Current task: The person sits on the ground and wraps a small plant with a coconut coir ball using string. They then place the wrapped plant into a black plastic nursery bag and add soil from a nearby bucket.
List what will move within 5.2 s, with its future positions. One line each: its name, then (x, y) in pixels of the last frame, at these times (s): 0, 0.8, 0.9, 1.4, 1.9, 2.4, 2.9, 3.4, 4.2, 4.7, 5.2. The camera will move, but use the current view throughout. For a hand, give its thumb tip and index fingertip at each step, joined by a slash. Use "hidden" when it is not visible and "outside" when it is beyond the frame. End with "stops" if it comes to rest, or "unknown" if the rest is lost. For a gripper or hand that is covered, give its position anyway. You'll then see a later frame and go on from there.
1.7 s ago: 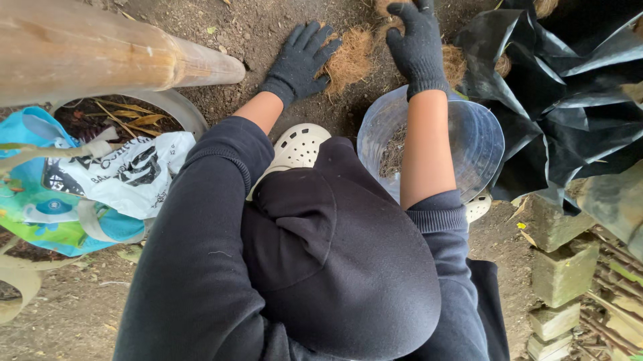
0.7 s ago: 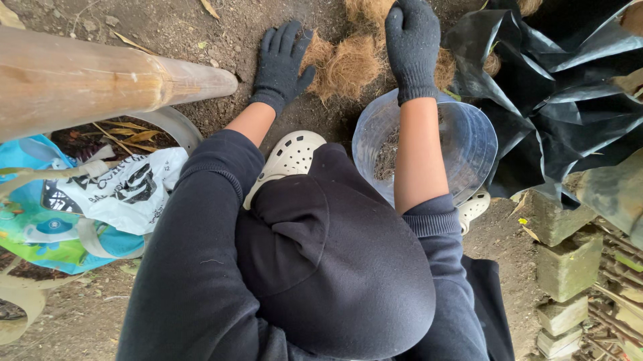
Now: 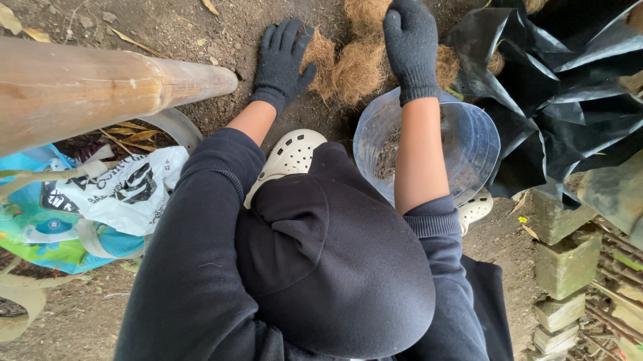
brown coconut coir ball: (318, 60) (320, 64) (319, 68) (316, 56) (317, 62) (317, 64) (311, 70) (497, 76) (538, 198) (520, 163) (574, 201)
left hand: (321, 55)/(317, 10) (317, 53)/(310, 27) (313, 51)/(309, 33) (316, 43)/(307, 2) (311, 50)/(304, 21) (310, 54)/(304, 20) (324, 58)/(326, 21) (530, 61)/(550, 1) (510, 189)/(521, 145) (498, 149)/(514, 138) (511, 200)/(512, 202)
right hand: (389, 3)/(389, 3) (394, 7)/(400, 6) (398, 5)/(403, 4) outside outside outside (561, 134)/(563, 130) (544, 256)/(563, 241) (638, 326)/outside (548, 281)/(595, 244) (585, 256)/outside

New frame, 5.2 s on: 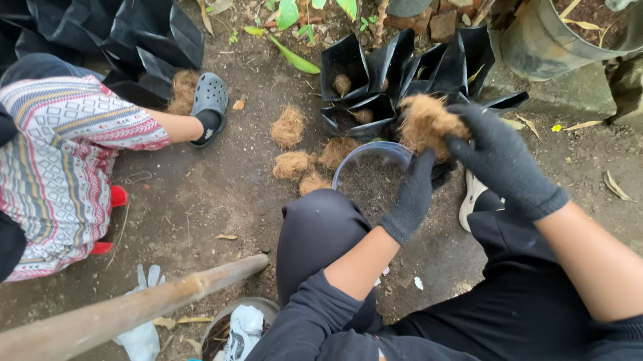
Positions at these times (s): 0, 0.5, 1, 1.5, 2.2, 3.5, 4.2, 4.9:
brown coconut coir ball: (430, 124) (453, 145) (433, 133) (426, 122) (439, 148) (435, 131) (443, 135) (434, 129)
left hand: (427, 154)/(440, 151) (435, 145)/(423, 125) (422, 126)/(410, 108) (410, 134)/(397, 124) (417, 135)/(423, 121) (424, 142)/(425, 124) (426, 132)/(427, 121) (421, 139)/(422, 127)
right hand: (449, 142)/(451, 107) (479, 153)/(468, 121) (450, 128)/(451, 93) (437, 123)/(448, 108) (448, 111)/(442, 135) (446, 130)/(438, 112) (481, 102)/(474, 98) (457, 113)/(451, 114)

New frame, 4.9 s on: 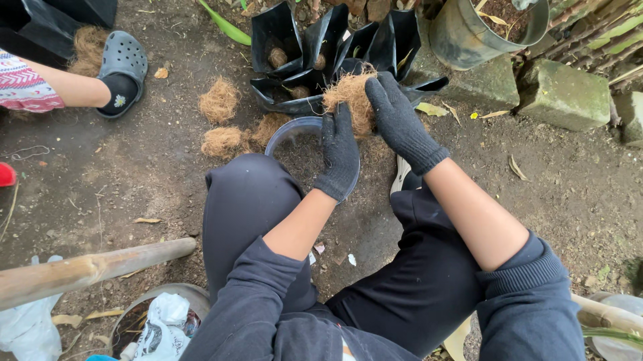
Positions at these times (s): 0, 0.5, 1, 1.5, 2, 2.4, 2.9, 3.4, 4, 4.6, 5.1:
brown coconut coir ball: (354, 101) (348, 107) (370, 124) (364, 127) (353, 129) (362, 141) (369, 153) (299, 140) (321, 170) (262, 156) (279, 175)
left hand: (342, 112)/(346, 101) (340, 115)/(344, 108) (353, 123)/(364, 116) (353, 133)/(357, 107) (355, 131)/(353, 112) (337, 121)/(352, 109) (366, 126)/(367, 121) (281, 155)/(274, 135) (293, 183)/(297, 163) (236, 183)/(225, 163) (265, 184)/(265, 169)
right hand: (371, 84)/(369, 86) (363, 79)/(344, 90) (383, 85)/(368, 93) (384, 96)/(389, 83) (363, 94)/(362, 103) (371, 100)/(362, 112) (362, 118)/(362, 122) (406, 126)/(393, 115) (358, 165)/(372, 118) (329, 176)/(330, 134) (284, 210)/(262, 174)

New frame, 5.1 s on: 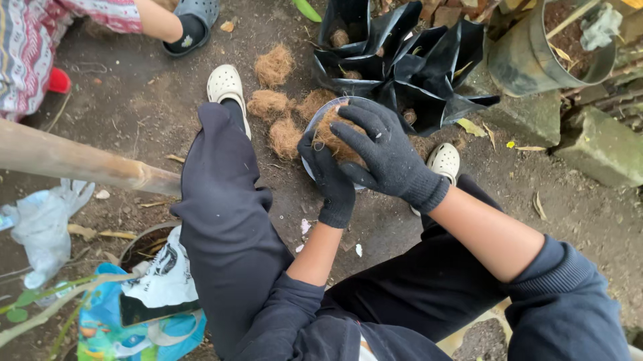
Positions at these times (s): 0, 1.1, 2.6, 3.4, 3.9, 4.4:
brown coconut coir ball: (340, 135) (344, 147) (358, 129) (348, 133) (353, 163) (370, 169)
left hand: (318, 144)/(319, 131) (333, 152)/(331, 137) (332, 143)/(333, 125) (343, 132)/(336, 117) (329, 138)/(329, 125) (352, 142)/(354, 129)
right hand: (341, 165)/(336, 122) (348, 129)/(345, 137) (382, 107)/(378, 97) (352, 132)/(350, 106) (344, 138)/(347, 142) (364, 139)/(369, 156)

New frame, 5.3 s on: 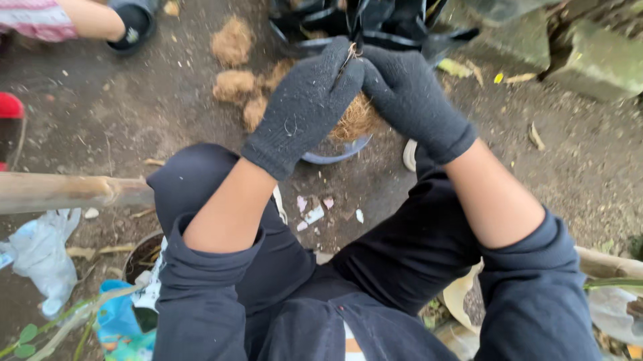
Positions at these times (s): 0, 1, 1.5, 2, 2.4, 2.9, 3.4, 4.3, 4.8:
brown coconut coir ball: (354, 113) (309, 113) (333, 78) (350, 54) (365, 40) (356, 16) (357, 26) outside (376, 22)
left hand: (360, 71)/(350, 44) (315, 52)/(315, 57) unknown

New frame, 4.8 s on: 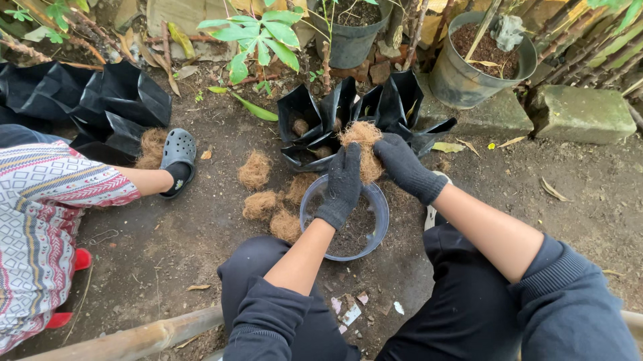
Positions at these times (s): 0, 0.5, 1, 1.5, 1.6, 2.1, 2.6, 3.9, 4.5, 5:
brown coconut coir ball: (363, 149) (367, 156) (375, 185) (358, 150) (357, 143) (362, 155) (361, 163) (347, 135) (352, 138) (356, 134)
left hand: (354, 151)/(355, 146) (354, 167)/(358, 151) (371, 190)/(352, 155) (349, 153)/(345, 141) (348, 149)/(341, 136) (358, 153)/(359, 144) (339, 147)/(361, 145) (331, 141)/(330, 133) (329, 140)/(334, 129) (326, 135)/(327, 121)
right hand: (373, 151)/(369, 154) (368, 168)/(366, 151) (377, 170)/(382, 174) (379, 147)/(378, 129) (381, 146)/(381, 125) (375, 133)/(371, 151) (378, 133)/(366, 139) (358, 146)/(351, 134) (373, 141)/(363, 131) (380, 138)/(368, 127)

